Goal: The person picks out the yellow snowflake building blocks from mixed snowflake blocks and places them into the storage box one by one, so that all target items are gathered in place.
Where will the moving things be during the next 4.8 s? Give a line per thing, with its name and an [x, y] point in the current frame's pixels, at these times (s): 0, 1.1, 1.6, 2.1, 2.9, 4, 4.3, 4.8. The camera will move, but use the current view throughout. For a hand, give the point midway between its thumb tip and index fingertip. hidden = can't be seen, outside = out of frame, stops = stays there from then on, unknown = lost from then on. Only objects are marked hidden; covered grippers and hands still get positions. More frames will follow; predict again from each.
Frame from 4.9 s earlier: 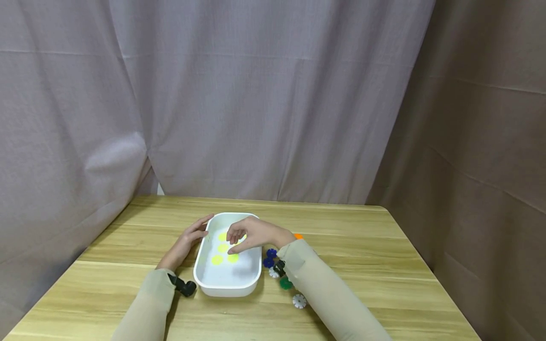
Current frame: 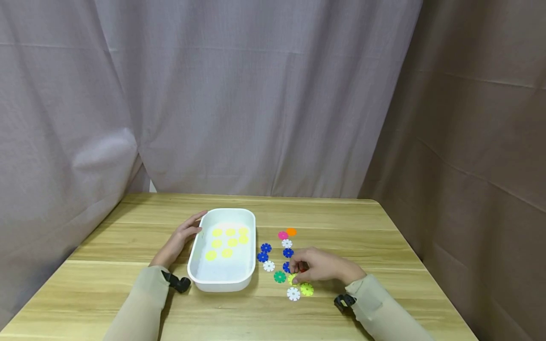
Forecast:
yellow snowflake block: [292, 278] [292, 277] [292, 274] [288, 264] [254, 243] [243, 255] stops
right hand: [301, 276] [302, 274] [302, 270] [298, 260] [263, 240] [248, 253] [248, 251] [244, 248]

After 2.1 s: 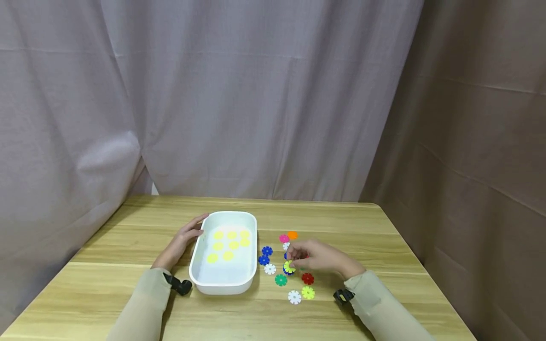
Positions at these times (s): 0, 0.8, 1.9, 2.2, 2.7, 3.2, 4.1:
yellow snowflake block: [289, 267] [255, 246] [245, 257] stops
right hand: [299, 263] [264, 242] [249, 256] [249, 254] [246, 251] [243, 246] [276, 252]

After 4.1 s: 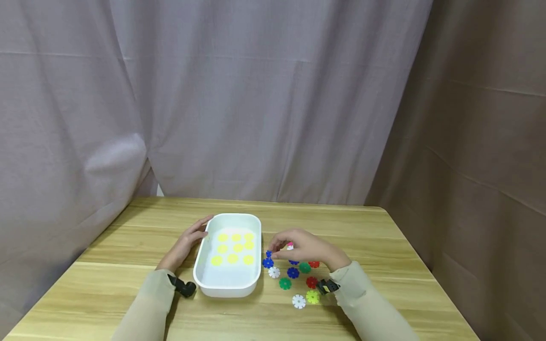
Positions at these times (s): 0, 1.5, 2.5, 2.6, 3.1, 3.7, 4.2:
right hand: [280, 255] [323, 292] [324, 292] [325, 293] [325, 295] [326, 296] [323, 289]

